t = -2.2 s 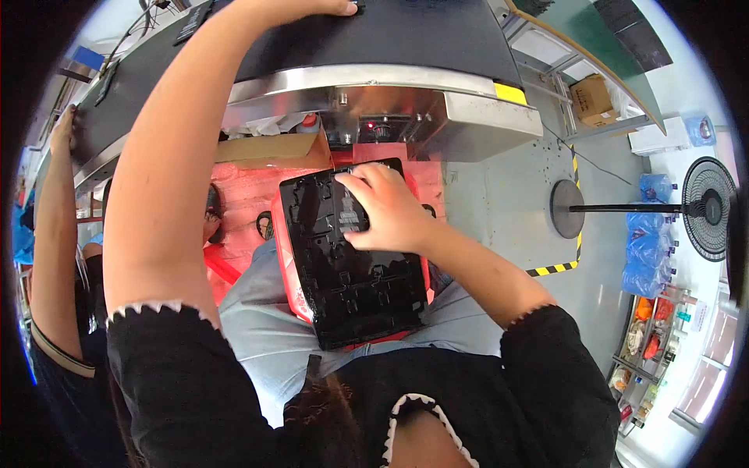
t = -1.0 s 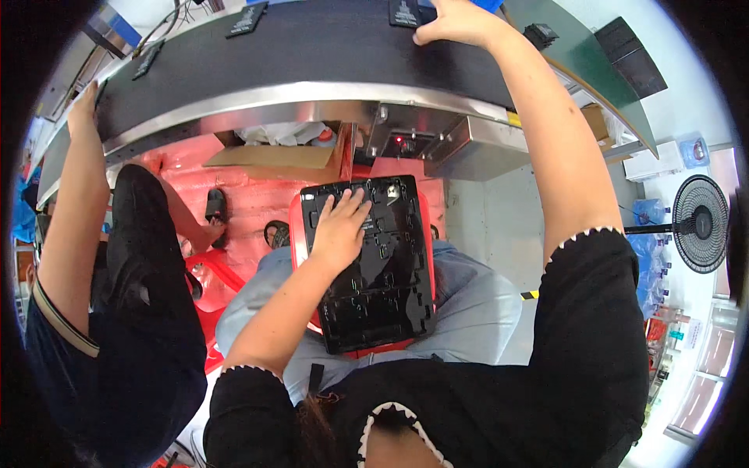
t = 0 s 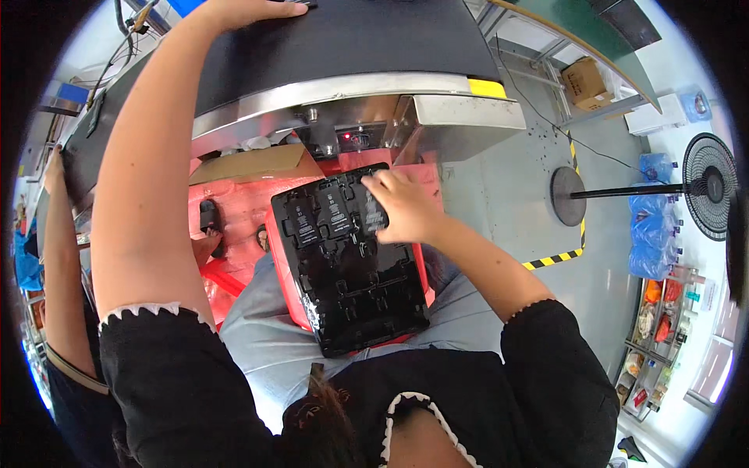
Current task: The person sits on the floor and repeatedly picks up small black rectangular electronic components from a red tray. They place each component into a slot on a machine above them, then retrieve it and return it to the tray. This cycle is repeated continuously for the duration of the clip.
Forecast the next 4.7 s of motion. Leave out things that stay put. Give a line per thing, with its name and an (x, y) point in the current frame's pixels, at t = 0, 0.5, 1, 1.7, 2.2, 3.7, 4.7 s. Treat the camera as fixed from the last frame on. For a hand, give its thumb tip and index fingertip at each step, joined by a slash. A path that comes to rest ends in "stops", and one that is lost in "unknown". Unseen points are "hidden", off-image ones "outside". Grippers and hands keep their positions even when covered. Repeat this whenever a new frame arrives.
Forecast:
black phone battery: (304, 5) (304, 5) (390, 11) (317, 271) (318, 280) stops
black phone battery: (66, 164) (66, 164) (66, 164) (66, 164) (476, 31) (383, 258) (383, 258)
black phone battery: (96, 112) (96, 112) (96, 112) (96, 112) (309, 10) (356, 263) (351, 268)
black phone battery: hidden (66, 145) (66, 145) (66, 145) (66, 145) outside (368, 319)
left hand: (296, 10)/outside (329, 9)/outside (374, 21)/outside (331, 297)/(319, 264) (307, 29)/outside (365, 286)/(356, 242) (267, 101)/(231, 19)
right hand: (381, 230)/(366, 182) (378, 219)/(364, 185) (376, 221)/(364, 191) outside (500, 82)/outside (364, 5)/outside (379, 314)/(358, 302)

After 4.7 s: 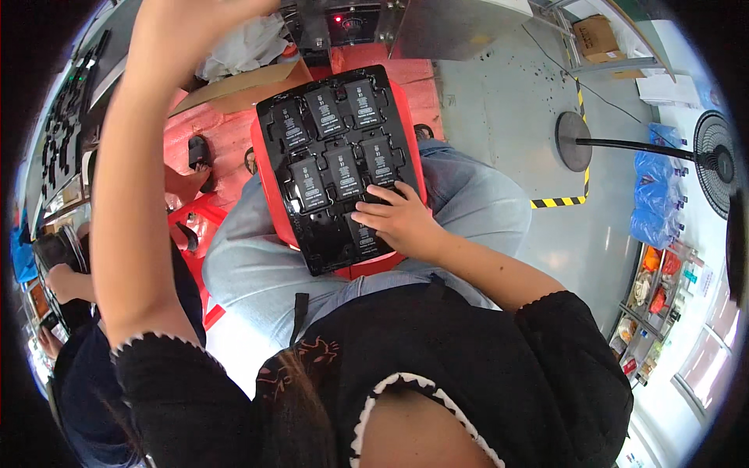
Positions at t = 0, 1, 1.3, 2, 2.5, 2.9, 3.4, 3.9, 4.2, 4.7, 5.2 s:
black plastic slotted tray: (68, 117) (68, 117) (68, 117) (212, 0) (182, 44) (167, 71) (146, 100) (149, 141) (191, 193) (208, 220) (394, 258)
right hand: (377, 231)/(355, 216) outside (396, 71)/outside (422, 156)/(427, 122) (336, 118)/(324, 81) (346, 118)/(333, 84) (312, 115)/(304, 94) (302, 122)/(296, 91) (308, 134)/(305, 100) (303, 105)/(291, 99) (450, 199)/(431, 165)

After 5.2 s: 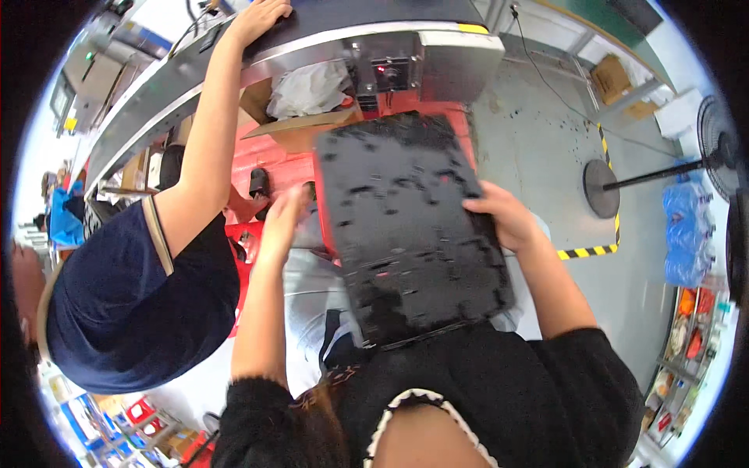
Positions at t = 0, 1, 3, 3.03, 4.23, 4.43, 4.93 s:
black plastic slotted tray: (388, 195) (388, 195) (383, 232) (385, 231) hidden hidden hidden
black plastic slotted tray: (412, 228) (419, 200) (353, 209) (352, 209) (376, 197) (382, 205) (392, 195)
left hand: (295, 191)/(300, 186) (352, 151)/(347, 126) (343, 201)/(343, 199) (344, 211)/(334, 206) (369, 228)/(357, 218) (369, 233)/(356, 227) (362, 248)/(351, 254)
right hand: (466, 207)/(452, 185) (475, 185)/(464, 171) (427, 234)/(389, 203) (427, 233)/(389, 202) (417, 263)/(394, 234) (415, 260)/(404, 235) (451, 208)/(470, 197)

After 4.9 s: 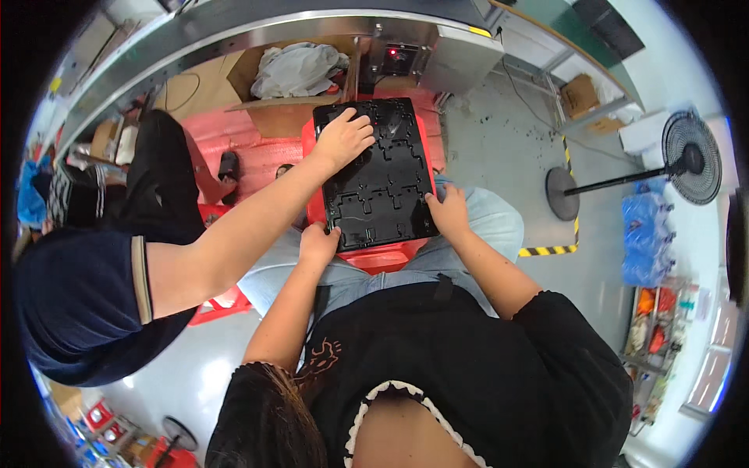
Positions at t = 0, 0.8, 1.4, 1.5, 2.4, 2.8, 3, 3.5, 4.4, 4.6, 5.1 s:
black plastic slotted tray: (376, 173) (359, 178) (368, 178) (374, 172) (368, 169) (365, 173) (364, 176) (375, 156) (373, 173) stops
left hand: (338, 229)/(326, 235) (320, 229)/(317, 236) (338, 235)/(305, 212) (373, 259)/(363, 208) (370, 252)/(388, 210) (347, 210)/(318, 181) (324, 207)/(312, 208) (355, 193)/(345, 198) (294, 184)/(311, 179) (296, 148)/(347, 141) (365, 211)/(360, 193)
right hand: (429, 191)/(446, 183) (402, 209)/(412, 222) (412, 201)/(406, 227) (413, 199)/(407, 228) (408, 200)/(416, 218) (404, 191)/(415, 189) (408, 192)/(418, 190) (423, 189)/(424, 185) (452, 171)/(452, 186) (421, 135)/(395, 146) (361, 201)/(357, 206)

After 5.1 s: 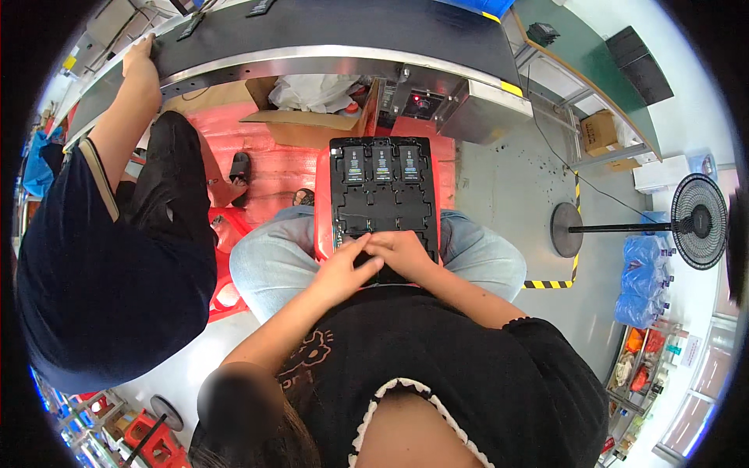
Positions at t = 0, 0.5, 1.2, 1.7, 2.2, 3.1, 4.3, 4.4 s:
black phone battery: (261, 7) (261, 7) (396, 3) (434, 12) (384, 216) (386, 208) stops
black phone battery: (190, 27) (190, 27) (190, 27) (271, 35) (376, 70) (355, 211) stops
black phone battery: hidden (161, 42) (161, 42) (161, 42) (161, 42) (161, 42) (412, 212) (413, 211)
black phone battery: hidden hidden (164, 19) (164, 19) (164, 19) (164, 19) (383, 119) (374, 206)
left hand: (372, 255)/(369, 234) (277, 231)/(259, 216) (326, 32)/(326, 16) (346, 13)/outside (386, 100)/(388, 31) (355, 196)/(359, 175) (365, 147)/(392, 84) (361, 234)/(384, 176)
right hand: (369, 244)/(365, 246) (419, 202)/(409, 174) (396, 8)/outside (467, 20)/outside (381, 209)/(377, 198) (398, 15)/(400, 2) (410, 200)/(408, 188) (412, 204)/(411, 189)

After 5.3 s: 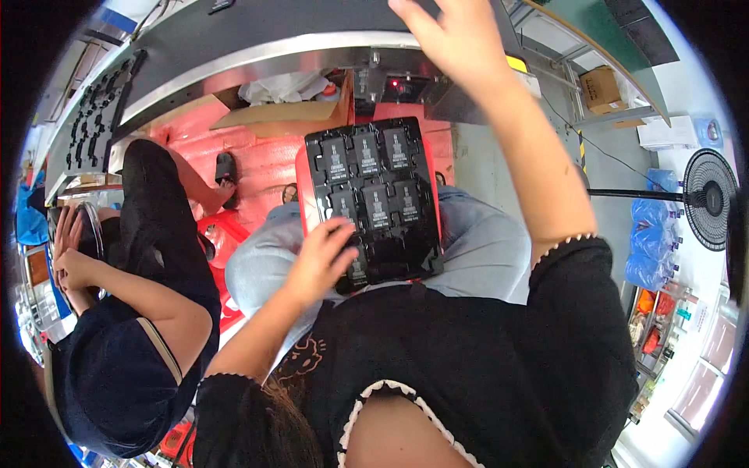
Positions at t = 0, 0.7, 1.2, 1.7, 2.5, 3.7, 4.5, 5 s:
black phone battery: hidden outside (457, 199) (413, 249) (415, 247) hidden hidden hidden
black phone battery: (222, 5) outside (385, 201) (387, 252) (386, 258) hidden hidden hidden
black plastic slotted tray: (103, 113) (103, 113) (103, 113) (103, 113) (103, 113) (368, 200) (373, 189) (377, 198)
left hand: (349, 256)/(350, 224) outside (371, 225)/(389, 156) (387, 273)/(386, 234) (384, 256)/(389, 232) (330, 223)/(321, 221) (334, 207)/(317, 201) (335, 210)/(318, 211)
right hand: (397, 13)/outside outside (460, 190)/(451, 176) (417, 258)/(409, 237) (429, 177)/(429, 147) (392, 235)/(391, 211) (417, 197)/(432, 181) (420, 212)/(432, 205)

